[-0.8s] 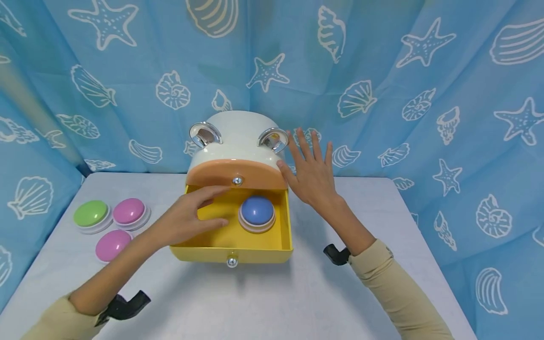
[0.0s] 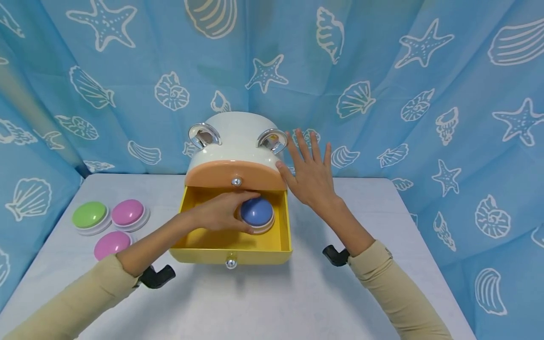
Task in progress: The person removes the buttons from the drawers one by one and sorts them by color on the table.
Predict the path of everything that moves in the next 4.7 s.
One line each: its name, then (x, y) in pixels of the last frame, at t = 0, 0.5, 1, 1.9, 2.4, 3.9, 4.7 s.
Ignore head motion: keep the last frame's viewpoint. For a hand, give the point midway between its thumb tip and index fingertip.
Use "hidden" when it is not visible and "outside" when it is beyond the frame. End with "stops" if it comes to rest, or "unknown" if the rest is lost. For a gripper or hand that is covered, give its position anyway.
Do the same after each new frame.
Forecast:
blue button: (257, 213) (256, 217) (252, 219) (172, 196) (146, 196) (165, 210) (165, 211)
left hand: (264, 211) (263, 214) (260, 218) (182, 195) (158, 194) (178, 208) (155, 207)

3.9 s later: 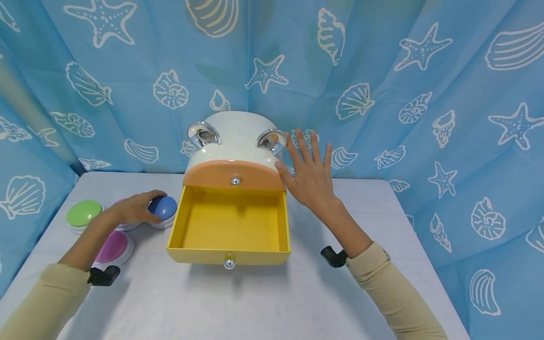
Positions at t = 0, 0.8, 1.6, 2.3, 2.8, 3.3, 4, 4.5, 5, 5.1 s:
yellow drawer: (230, 228) (230, 228) (230, 228) (230, 228) (231, 228) (230, 220) (235, 198) stops
left hand: (175, 208) (152, 206) (196, 261) (234, 263) (236, 263) (235, 247) (242, 205) (241, 214) stops

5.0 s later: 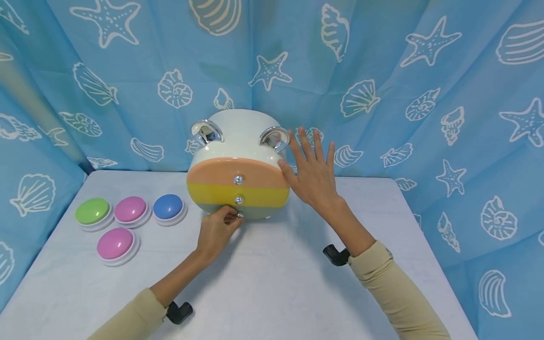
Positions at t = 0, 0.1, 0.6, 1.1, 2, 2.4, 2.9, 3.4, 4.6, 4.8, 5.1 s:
gray-green drawer: (241, 212) (241, 212) (241, 212) (241, 212) (241, 213) (240, 213) (238, 220) (236, 230) (236, 237) stops
left hand: (246, 215) (246, 215) (245, 216) (245, 215) (246, 215) (247, 215) (244, 228) (243, 248) (241, 269) (238, 264) (229, 239)

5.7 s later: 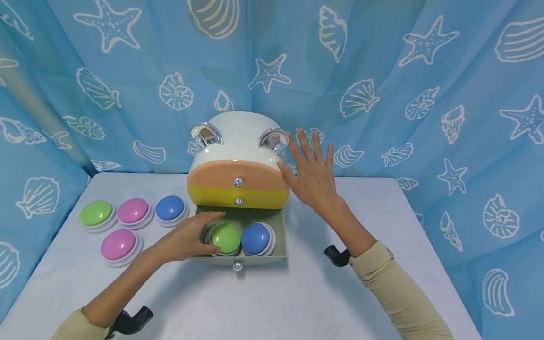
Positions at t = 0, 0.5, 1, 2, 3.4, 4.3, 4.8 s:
green button: (225, 238) (226, 239) (214, 230) (72, 238) (76, 248) stops
left hand: (229, 230) (234, 234) (223, 226) (79, 231) (99, 219) (233, 230) (255, 236)

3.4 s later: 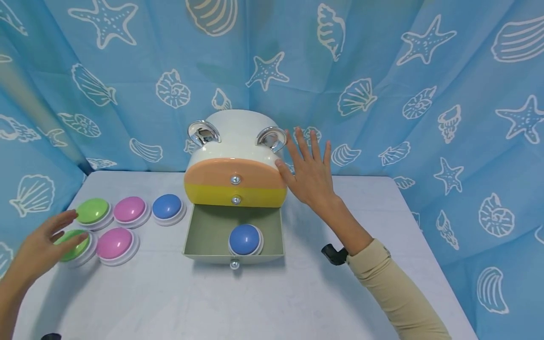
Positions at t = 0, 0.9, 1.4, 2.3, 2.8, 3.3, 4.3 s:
blue button: (245, 240) (245, 240) (245, 240) (238, 231) (178, 225) (145, 238) (157, 240)
left hand: (95, 218) (230, 229) (253, 235) (247, 227) (190, 220) (160, 232) (172, 236)

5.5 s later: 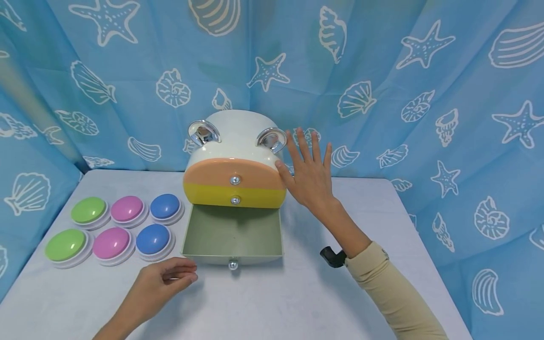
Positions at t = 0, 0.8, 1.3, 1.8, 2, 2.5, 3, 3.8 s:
gray-green drawer: (233, 235) (233, 236) (233, 234) (234, 227) (234, 223) (235, 216) (233, 211) (234, 210)
left hand: (205, 267) (238, 263) (240, 261) (241, 244) (242, 237) (241, 221) (239, 215) (239, 214)

